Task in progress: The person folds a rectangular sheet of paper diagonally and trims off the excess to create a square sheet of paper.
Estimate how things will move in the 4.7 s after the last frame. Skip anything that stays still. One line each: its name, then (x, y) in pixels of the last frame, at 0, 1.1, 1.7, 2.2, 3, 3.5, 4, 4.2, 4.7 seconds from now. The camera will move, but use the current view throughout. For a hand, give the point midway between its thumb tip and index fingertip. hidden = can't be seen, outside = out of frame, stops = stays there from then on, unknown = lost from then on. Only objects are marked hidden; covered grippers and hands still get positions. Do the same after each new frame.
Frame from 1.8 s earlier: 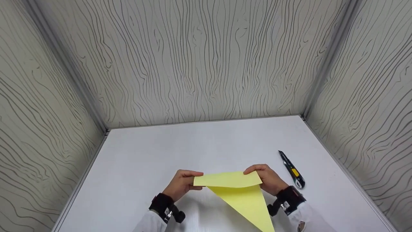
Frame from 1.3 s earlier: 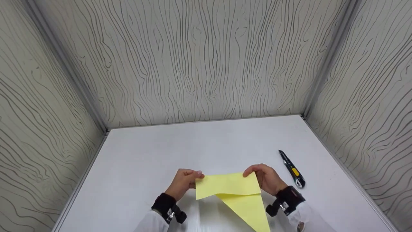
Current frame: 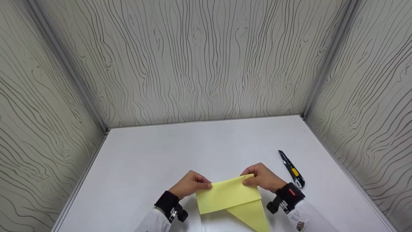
yellow sheet of paper: (234, 198) (235, 197) (234, 181) (230, 174) (234, 180) (230, 178) (231, 180) (231, 179) (228, 180)
left hand: (217, 191) (218, 190) (218, 178) (218, 174) (222, 175) (224, 174) (226, 176) (223, 174) (220, 177)
right hand: (246, 186) (244, 188) (243, 178) (241, 173) (236, 176) stops

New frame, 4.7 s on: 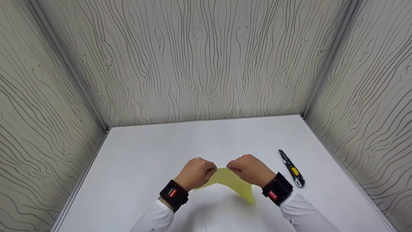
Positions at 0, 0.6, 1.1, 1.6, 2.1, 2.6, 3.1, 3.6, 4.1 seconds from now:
left hand: (220, 176) (217, 177) (211, 175) (205, 176) (202, 174) (200, 170) (197, 171) (200, 164) (204, 164)
right hand: (235, 174) (240, 172) (242, 172) (245, 172) (251, 169) (250, 168) (251, 175) (248, 180) (252, 174)

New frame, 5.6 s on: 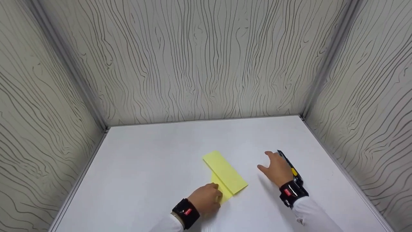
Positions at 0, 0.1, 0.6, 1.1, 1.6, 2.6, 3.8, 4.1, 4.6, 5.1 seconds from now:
yellow sheet of paper: (224, 175) (224, 175) (224, 175) (224, 175) (225, 175) (221, 171) (221, 171) (222, 171) (218, 174) (217, 169)
black and yellow utility knife: (292, 168) (291, 167) (286, 162) (287, 163) (279, 162) (257, 174) (248, 189) (252, 186) stops
left hand: (224, 209) (224, 209) (223, 210) (223, 210) (224, 209) (221, 202) (221, 202) (220, 203) (215, 205) (223, 194)
right hand: (267, 165) (272, 164) (291, 169) (294, 177) (287, 175) (264, 186) (255, 200) (258, 198) stops

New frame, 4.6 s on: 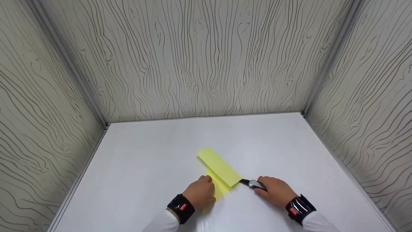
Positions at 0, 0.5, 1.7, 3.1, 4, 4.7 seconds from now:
black and yellow utility knife: (256, 185) (255, 185) (252, 187) (250, 189) stops
left hand: (216, 201) (224, 191) (228, 200) (224, 201) (223, 202) (222, 189)
right hand: (261, 195) (260, 195) (259, 195) (257, 199) (256, 199) (254, 201)

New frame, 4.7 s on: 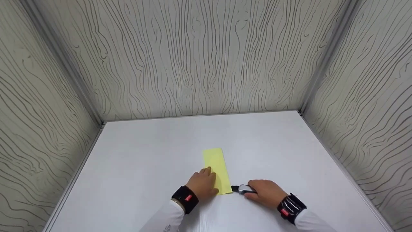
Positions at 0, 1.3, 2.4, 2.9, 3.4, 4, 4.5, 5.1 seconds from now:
black and yellow utility knife: (246, 189) (245, 186) (246, 183) (246, 182) (244, 181) stops
right hand: (252, 200) (252, 196) (253, 194) (253, 192) (251, 191) stops

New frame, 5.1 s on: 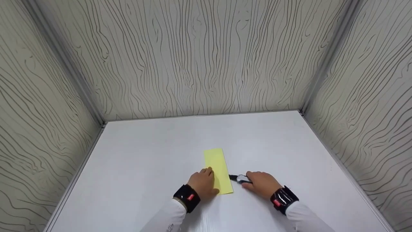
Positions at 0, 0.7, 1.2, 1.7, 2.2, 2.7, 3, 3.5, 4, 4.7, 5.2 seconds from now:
yellow sheet of paper: (219, 170) (219, 170) (219, 171) (219, 170) (219, 170) (219, 170) (218, 170) (218, 171) (220, 180) stops
black and yellow utility knife: (243, 179) (243, 177) (242, 176) (241, 175) (240, 174) (240, 173) (239, 172) (239, 172) (241, 180) stops
left hand: (220, 186) (220, 186) (220, 186) (220, 186) (220, 186) (220, 186) (220, 186) (220, 187) (219, 198) (221, 196) (221, 195)

